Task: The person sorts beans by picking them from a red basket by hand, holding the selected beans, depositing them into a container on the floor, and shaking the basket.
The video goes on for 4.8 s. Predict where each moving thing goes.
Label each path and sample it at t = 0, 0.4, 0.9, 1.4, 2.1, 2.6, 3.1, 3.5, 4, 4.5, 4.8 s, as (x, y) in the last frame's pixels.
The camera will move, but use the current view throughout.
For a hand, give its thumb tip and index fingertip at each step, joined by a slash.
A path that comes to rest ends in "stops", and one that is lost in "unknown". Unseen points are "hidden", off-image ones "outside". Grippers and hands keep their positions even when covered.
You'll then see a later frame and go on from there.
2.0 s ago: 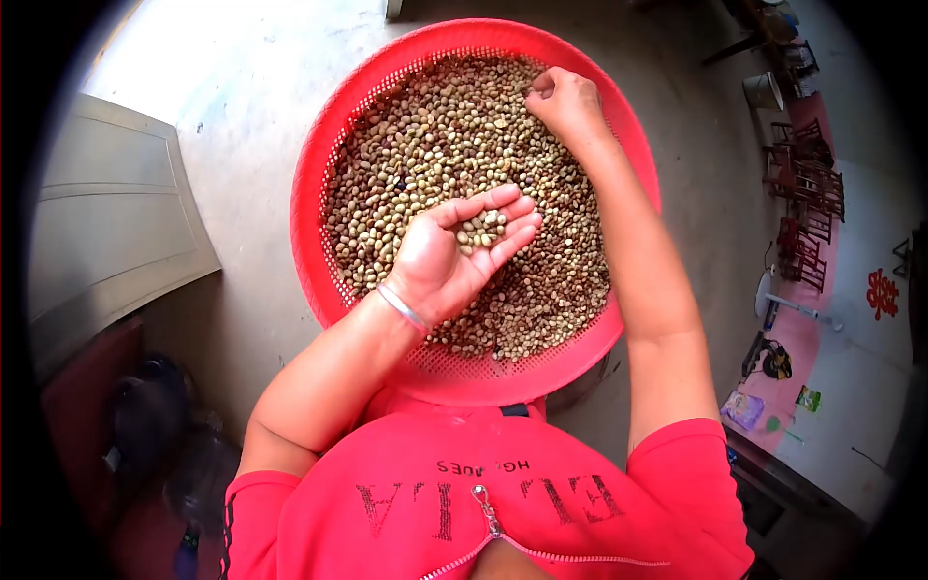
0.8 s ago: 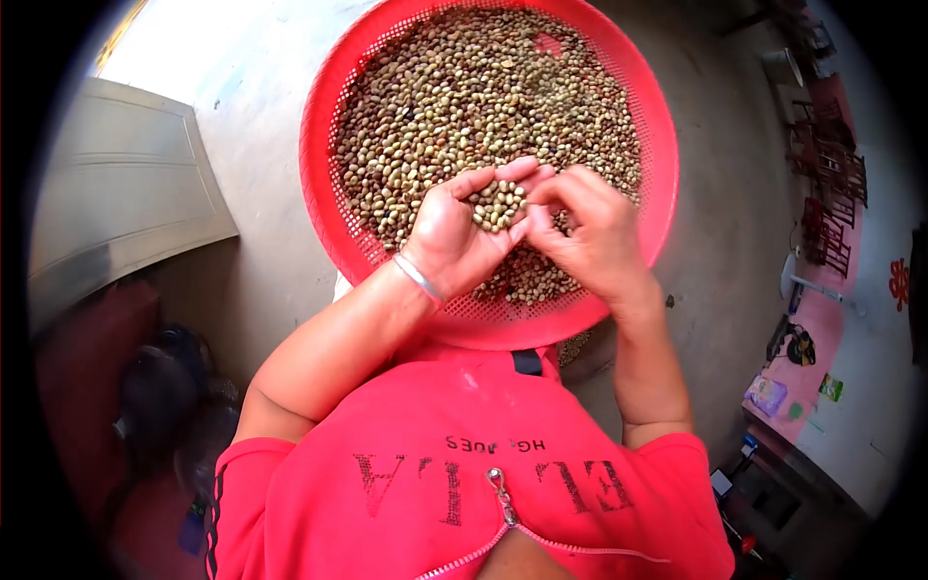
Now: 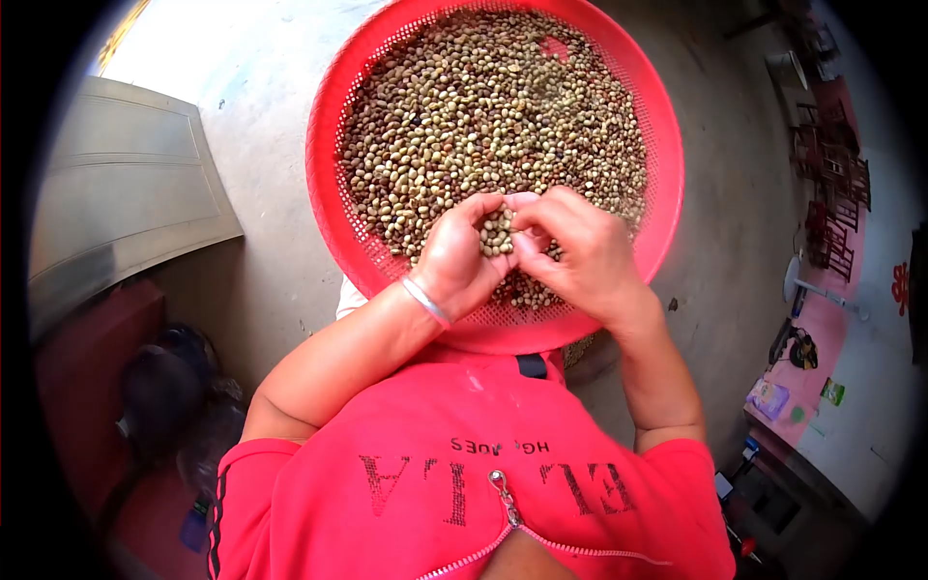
handful of pale green beans: (496, 232) (487, 244) (484, 238) (485, 217) (480, 218) (480, 223) (484, 219) (485, 215) (486, 224) (487, 222) (488, 215)
left hand: (492, 196)/(522, 198) (492, 212)/(520, 213) (489, 207)/(519, 209) (483, 181)/(518, 181) (482, 184)/(515, 181) (488, 185)/(517, 186) (489, 184)/(519, 185) (488, 178)/(524, 177) (494, 191)/(522, 194) (493, 187)/(520, 190) (489, 180)/(526, 182)
right hand: (529, 236)/(531, 225) (523, 132)/(528, 112) (512, 114)/(513, 103) (525, 130)/(528, 116) (523, 129)/(523, 115) (524, 99)/(522, 79) (539, 95)/(538, 79) (552, 145)/(533, 129) (530, 106)/(539, 93) (546, 101)/(544, 93) (544, 162)/(527, 148)

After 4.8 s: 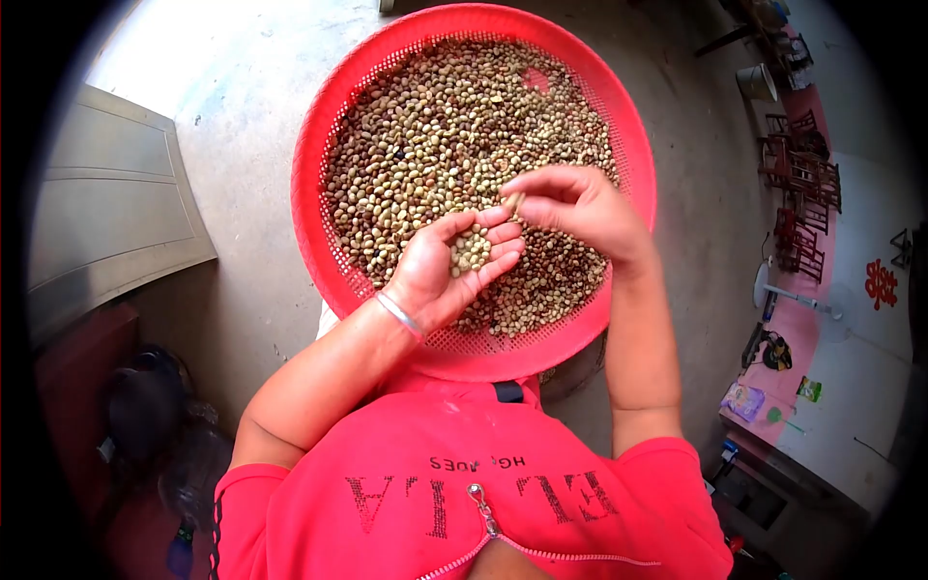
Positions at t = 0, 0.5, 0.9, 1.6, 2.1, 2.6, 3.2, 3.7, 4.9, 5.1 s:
handful of pale green beans: (470, 249) (470, 257) (469, 257) (474, 261) (474, 260) (481, 254) (480, 259) (479, 260) (496, 274) (491, 270)
left hand: (471, 215)/(507, 217) (475, 223)/(504, 226) (475, 222)/(504, 226) (481, 227)/(510, 229) (483, 227)/(510, 229) (485, 219)/(517, 223) (486, 225)/(514, 230) (487, 224)/(513, 229) (502, 238)/(525, 247) (496, 233)/(520, 244)
right hand: (527, 200)/(510, 185) (536, 140)/(541, 126) (546, 131)/(547, 127) (551, 137)/(566, 115) (545, 122)/(548, 104) (585, 154)/(564, 147) (551, 128)/(555, 108) (557, 120)/(558, 109) (601, 152)/(596, 140) (585, 134)/(584, 115)

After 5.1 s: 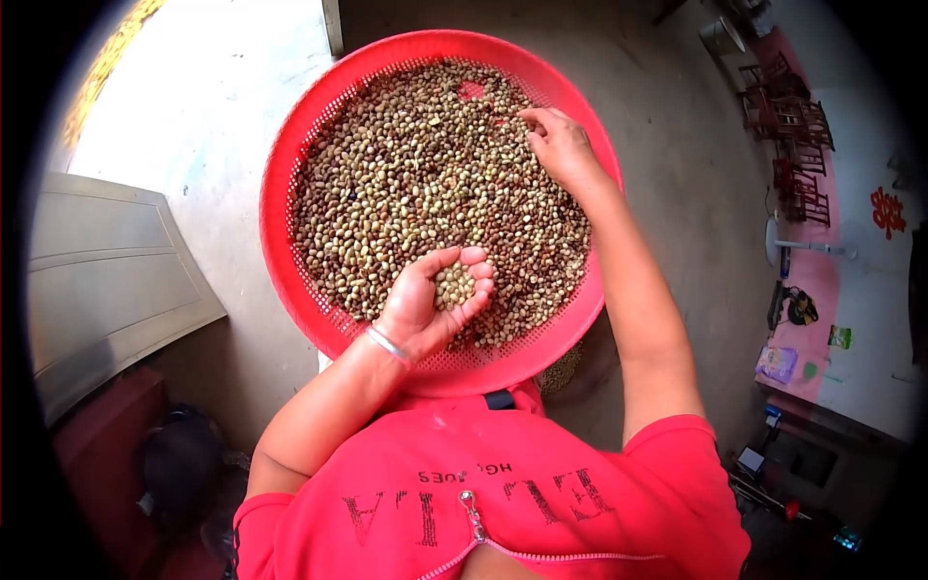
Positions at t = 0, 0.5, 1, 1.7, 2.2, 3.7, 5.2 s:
right hand: (533, 132)/(528, 113) (514, 136)/(515, 122) (532, 129)/(531, 121) (526, 208)/(492, 205) (511, 293)/(460, 261) (505, 180)/(503, 169) (489, 183)/(492, 173)

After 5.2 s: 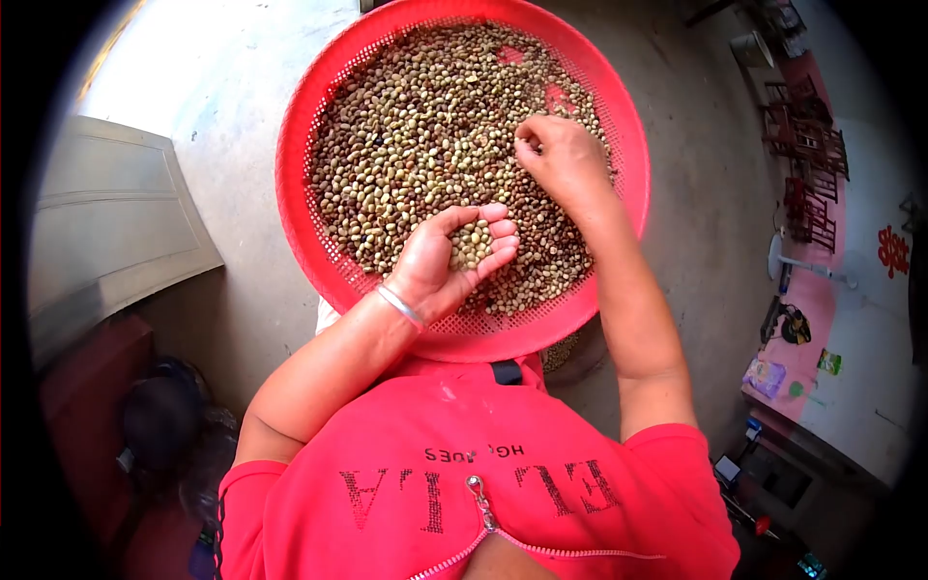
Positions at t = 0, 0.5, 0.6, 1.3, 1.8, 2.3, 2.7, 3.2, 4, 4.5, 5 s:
handful of pale green beans: (470, 245) (472, 247) (470, 246) (466, 235) (468, 245) (462, 235) (463, 247) (485, 189) (648, 315) hidden hidden
left hand: (473, 211)/(502, 211) (472, 214)/(504, 213) (471, 214)/(503, 213) (463, 204)/(494, 200) (468, 213)/(496, 214) (456, 202)/(485, 200) (463, 214)/(491, 216) (469, 162)/(504, 145) (415, 182)/(443, 169) (449, 240)/(470, 234) (491, 324)/(492, 317)
right hand: (522, 146)/(526, 137) (504, 157)/(514, 147) (502, 155)/(511, 143) (499, 176)/(499, 155) (497, 152)/(496, 142) (489, 169)/(489, 147) (486, 155)/(484, 143) (521, 156)/(488, 139) (668, 297)/(671, 284) (652, 307)/(647, 299) (527, 306)/(548, 282)

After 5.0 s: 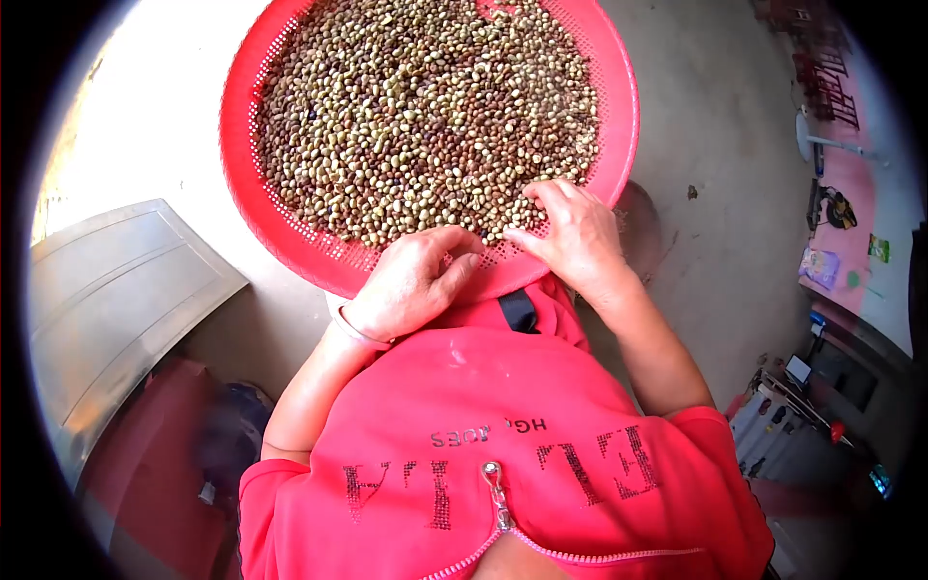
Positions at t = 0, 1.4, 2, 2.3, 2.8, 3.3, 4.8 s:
left hand: (472, 260)/(476, 252) (469, 202)/(483, 206) (429, 125)/(471, 122) (445, 143)/(480, 148) (434, 132)/(476, 132) (440, 143)/(474, 142) (431, 136)/(469, 135)
right hand: (518, 230)/(534, 196) (469, 74)/(469, 59) (494, 99)/(489, 82) (484, 78)/(485, 62) (480, 109)/(482, 97) (487, 79)/(489, 63) (495, 36)/(498, 27)

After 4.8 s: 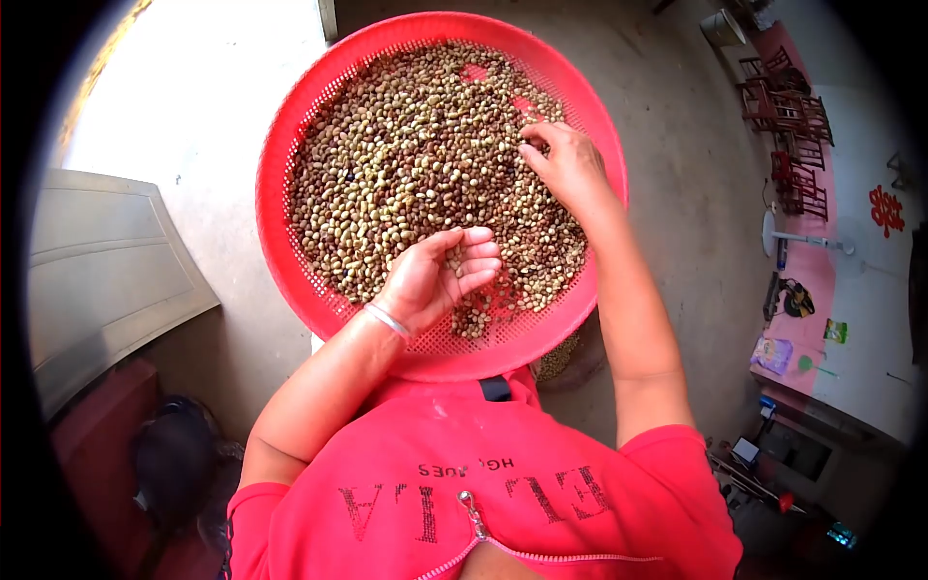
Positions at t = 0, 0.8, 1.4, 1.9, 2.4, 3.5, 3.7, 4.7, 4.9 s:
small handful of pale green beans: (454, 261) (461, 269) (455, 264) (454, 263) (454, 262) (477, 243) stops
right hand: (525, 146)/(528, 137) (557, 138)/(555, 128) (543, 97)/(540, 86) (523, 103)/(529, 88) (519, 106)/(518, 95) (526, 100)/(533, 96) (529, 104)/(536, 99) (523, 113)/(523, 107) (526, 114)/(526, 108)

